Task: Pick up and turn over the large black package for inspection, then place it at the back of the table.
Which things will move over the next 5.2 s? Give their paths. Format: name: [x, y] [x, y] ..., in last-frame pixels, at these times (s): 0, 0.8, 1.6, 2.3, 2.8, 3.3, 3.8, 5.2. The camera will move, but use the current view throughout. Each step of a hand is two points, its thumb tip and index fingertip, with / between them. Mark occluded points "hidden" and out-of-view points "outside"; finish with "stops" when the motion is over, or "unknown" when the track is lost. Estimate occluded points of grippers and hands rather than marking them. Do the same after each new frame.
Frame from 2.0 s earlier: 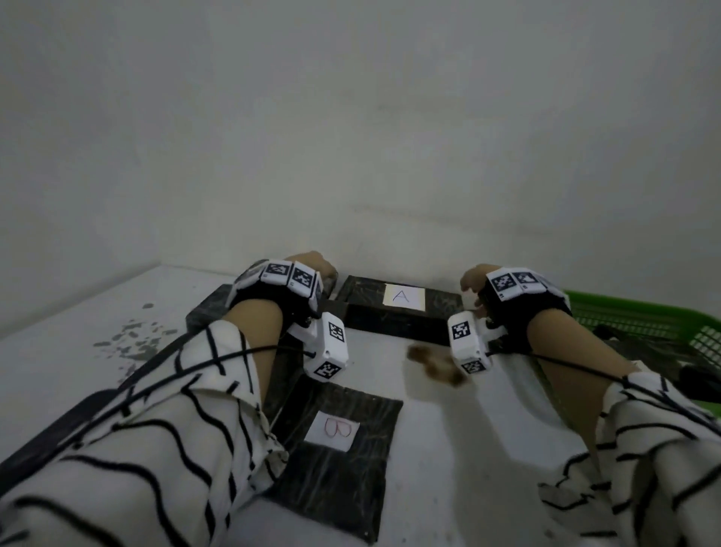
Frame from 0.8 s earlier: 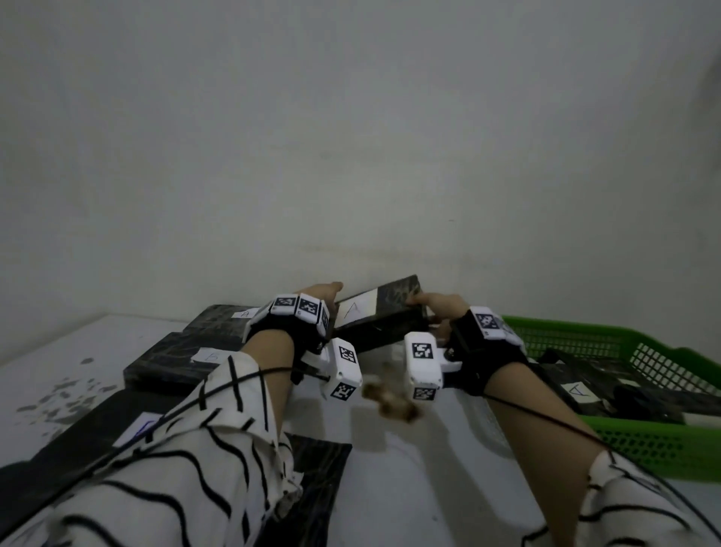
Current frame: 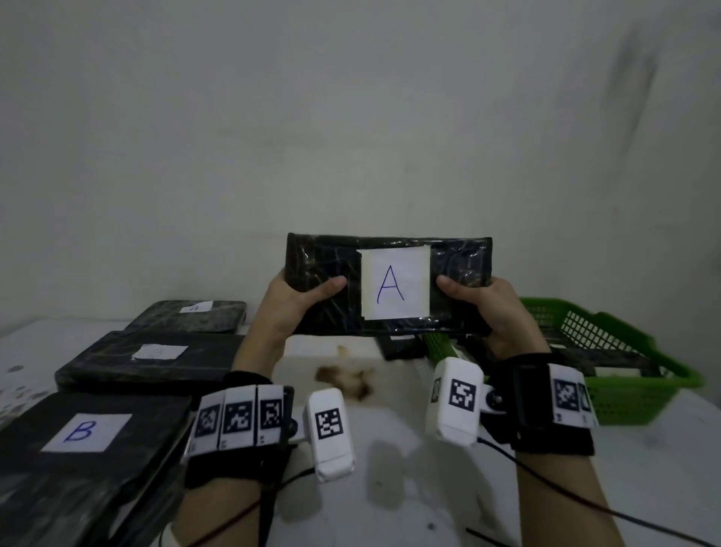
large black package labelled A: [390, 285] [419, 259] [420, 273] [434, 263] [397, 253] [418, 234] [407, 257] [436, 247]
left hand: [342, 279]/[326, 265] [314, 200]/[336, 204] [256, 241]/[320, 243] [311, 233]/[319, 233] [295, 220]/[303, 212] [342, 226]/[348, 223] [364, 266]/[323, 223] [372, 277]/[338, 208]
right hand: [433, 279]/[437, 275] [534, 209]/[504, 223] [580, 232]/[521, 230] [587, 237]/[548, 241] [467, 254]/[477, 230] [522, 219]/[520, 202] [473, 262]/[463, 243] [568, 235]/[562, 225]

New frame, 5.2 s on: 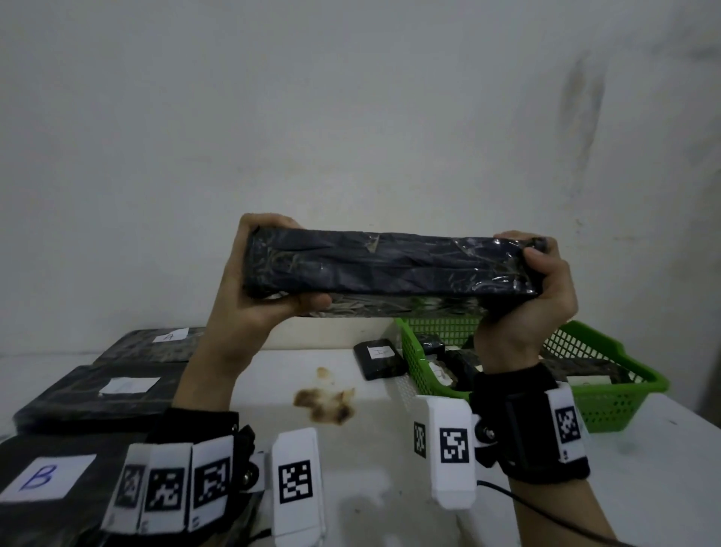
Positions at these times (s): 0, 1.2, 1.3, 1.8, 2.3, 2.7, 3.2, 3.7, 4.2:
large black package labelled A: [392, 272] [339, 279] [345, 280] [380, 276] [396, 258] [391, 266] [385, 265] [324, 220] [385, 228]
left hand: [329, 304]/[295, 238] [372, 304]/[366, 237] [381, 310]/[370, 228] [415, 329]/[347, 195] [362, 290]/[348, 217] [360, 299]/[345, 239] [370, 296]/[343, 232] [297, 231]/[250, 218] [275, 230]/[298, 216]
right hand: [521, 253]/[513, 245] [348, 324]/[348, 249] [354, 329]/[352, 251] [396, 308]/[392, 256] [397, 288]/[426, 251] [387, 301]/[422, 253] [379, 288]/[411, 247] [395, 325]/[460, 255] [442, 280]/[445, 256]

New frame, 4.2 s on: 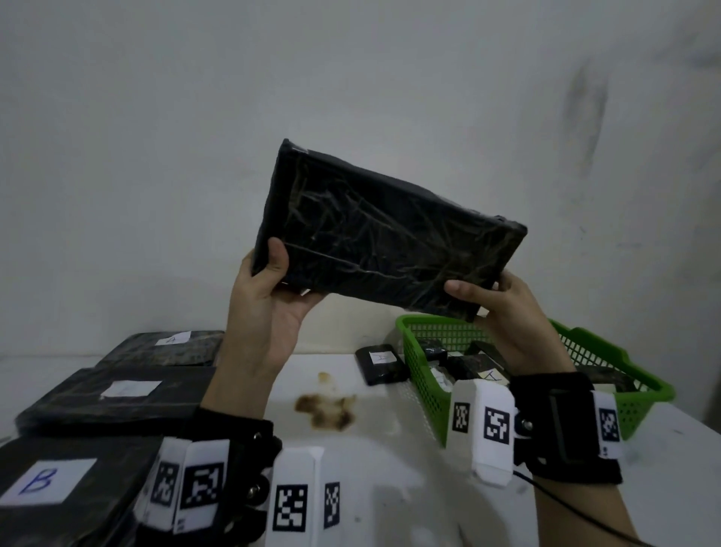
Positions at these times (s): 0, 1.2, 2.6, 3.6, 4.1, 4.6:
large black package labelled A: [388, 233] [391, 268] [361, 278] [394, 267] [389, 267] [387, 288]
left hand: [277, 235]/[300, 221] [387, 310]/[360, 222] [291, 244]/[298, 252] [326, 291]/[317, 258] [302, 259]/[283, 223] [295, 268]/[308, 266]
right hand: [444, 286]/[448, 262] [406, 301]/[434, 243] [414, 316]/[451, 280] [459, 308]/[466, 246] [484, 258]/[487, 216] [478, 262]/[467, 271]

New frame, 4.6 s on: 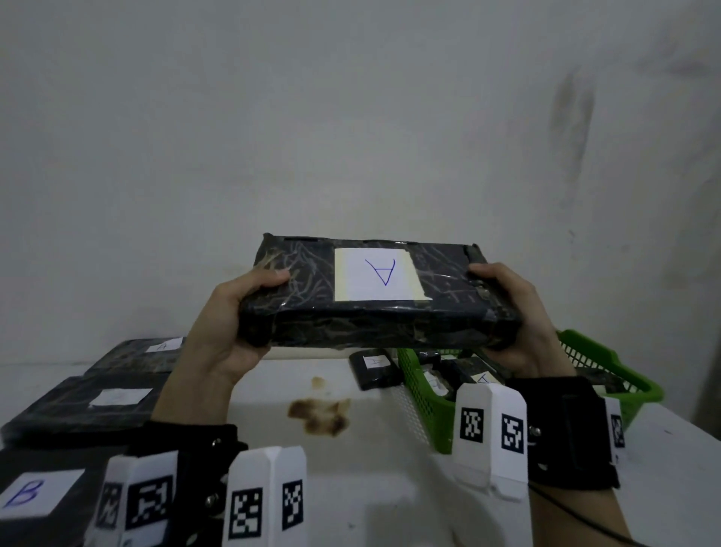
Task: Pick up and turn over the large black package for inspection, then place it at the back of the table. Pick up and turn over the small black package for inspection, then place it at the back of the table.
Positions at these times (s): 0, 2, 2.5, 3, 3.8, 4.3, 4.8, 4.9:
large black package labelled A: [379, 293] hidden [258, 367] stops
small black package labelled A: [375, 369] [375, 369] [374, 384] [373, 407] [387, 320] [386, 304] [382, 311] [383, 309]
right hand: [469, 266]/[458, 276] [347, 313]/[350, 313] [405, 321]/[402, 330] [396, 316]/[397, 328] [399, 315]/[402, 311] [395, 295]/[409, 276] [391, 325]/[379, 296] [392, 325]/[378, 299]

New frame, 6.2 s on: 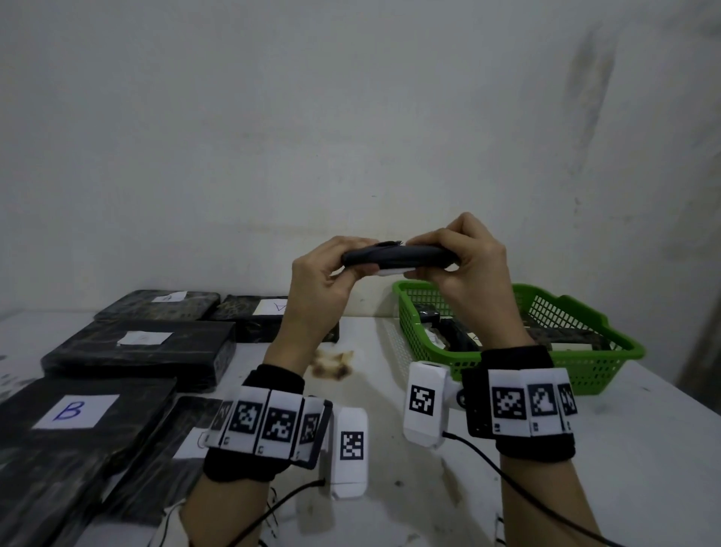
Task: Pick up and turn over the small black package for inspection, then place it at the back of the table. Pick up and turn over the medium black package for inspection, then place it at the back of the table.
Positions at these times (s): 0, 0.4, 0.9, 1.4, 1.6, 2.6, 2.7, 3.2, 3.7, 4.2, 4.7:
small black package labelled A: [399, 257] [409, 258] [400, 264] [394, 266] [386, 266] [414, 267] [406, 275] [408, 261] [393, 290] [307, 364] [272, 369]
left hand: [371, 262]/[378, 241] [383, 270]/[368, 217] [383, 277]/[388, 247] [357, 251]/[358, 239] [358, 259]/[344, 237] [382, 263]/[387, 281] [380, 266]/[385, 282] [399, 274]/[366, 256] [383, 291]/[362, 283] [266, 337]/[244, 343] [209, 290]/[191, 313]
right hand: [405, 270]/[408, 231] [412, 276]/[410, 244] [401, 277]/[404, 244] [441, 271]/[413, 231] [407, 267]/[426, 235] [434, 242]/[428, 291] [433, 242]/[429, 305] [419, 266]/[427, 229] [402, 280]/[404, 247] [301, 343]/[326, 337] [264, 313]/[280, 318]

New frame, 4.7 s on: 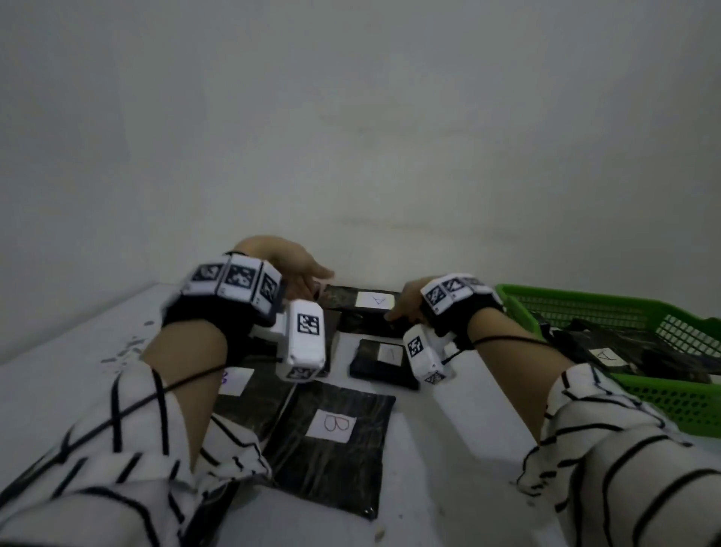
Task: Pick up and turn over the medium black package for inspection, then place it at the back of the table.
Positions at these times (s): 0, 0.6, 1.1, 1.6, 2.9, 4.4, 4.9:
medium black package in shiny wrap labelled A: [272, 289] [272, 289] [293, 231] [435, 226] [520, 270] [509, 279] [516, 263]

